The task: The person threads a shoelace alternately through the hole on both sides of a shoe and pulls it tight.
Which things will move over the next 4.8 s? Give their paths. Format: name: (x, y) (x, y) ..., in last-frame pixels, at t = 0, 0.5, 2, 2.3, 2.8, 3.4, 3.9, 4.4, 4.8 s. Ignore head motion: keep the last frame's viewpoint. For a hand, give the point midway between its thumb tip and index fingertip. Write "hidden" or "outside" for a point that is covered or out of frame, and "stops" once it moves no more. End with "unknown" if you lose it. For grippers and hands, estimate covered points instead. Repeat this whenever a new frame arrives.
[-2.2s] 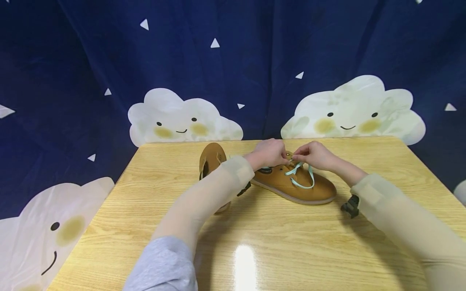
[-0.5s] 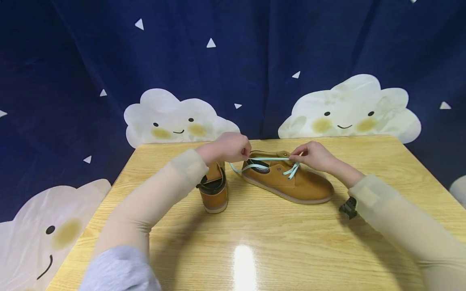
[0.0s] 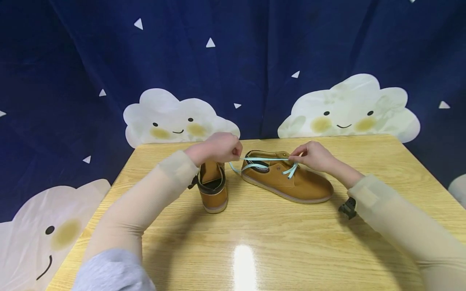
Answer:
light blue shoelace: (278, 159) (278, 159) (286, 160) (286, 160) (290, 160) (289, 166) (289, 168) stops
left hand: (238, 159) (239, 155) (271, 147) (274, 150) (276, 164) (275, 170) stops
right hand: (292, 159) (291, 160) (282, 145) (284, 144) (291, 147) (287, 158) (285, 163) (284, 163) (283, 166)

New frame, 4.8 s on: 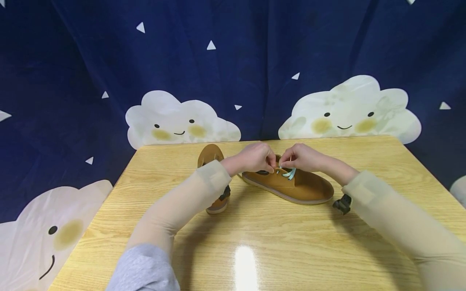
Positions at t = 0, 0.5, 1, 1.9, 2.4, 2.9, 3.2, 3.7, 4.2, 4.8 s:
light blue shoelace: (290, 172) (289, 172) (289, 173) (287, 173) (277, 172) stops
left hand: (275, 171) (273, 172) (277, 175) (274, 175) (265, 181) (247, 189) (244, 193) (250, 176) (256, 168) (254, 166)

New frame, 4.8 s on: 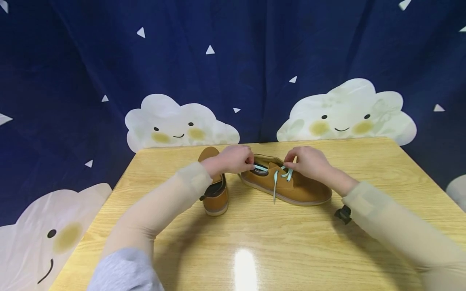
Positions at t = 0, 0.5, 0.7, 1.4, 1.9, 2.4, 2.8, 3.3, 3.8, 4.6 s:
left hand: (253, 168) (245, 154) (245, 143) (235, 115) (239, 113) (247, 124) (264, 147) (272, 164) (276, 165) (282, 163)
right hand: (287, 164) (287, 164) (287, 164) (287, 164) (287, 164) (287, 164) (287, 162) (288, 162) (288, 162) (289, 155)

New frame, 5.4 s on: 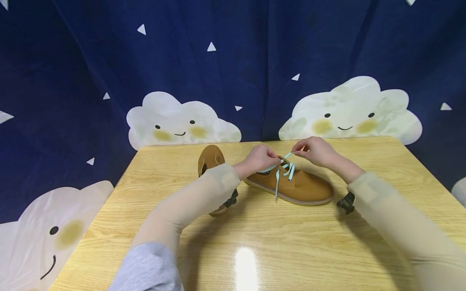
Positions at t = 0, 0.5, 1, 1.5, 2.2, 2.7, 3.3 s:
left hand: (280, 162) (273, 151) (273, 174) (277, 180) (274, 179) (273, 188) (272, 190)
right hand: (296, 153) (316, 142) (336, 137) (348, 137) (365, 139) (364, 145) (376, 147)

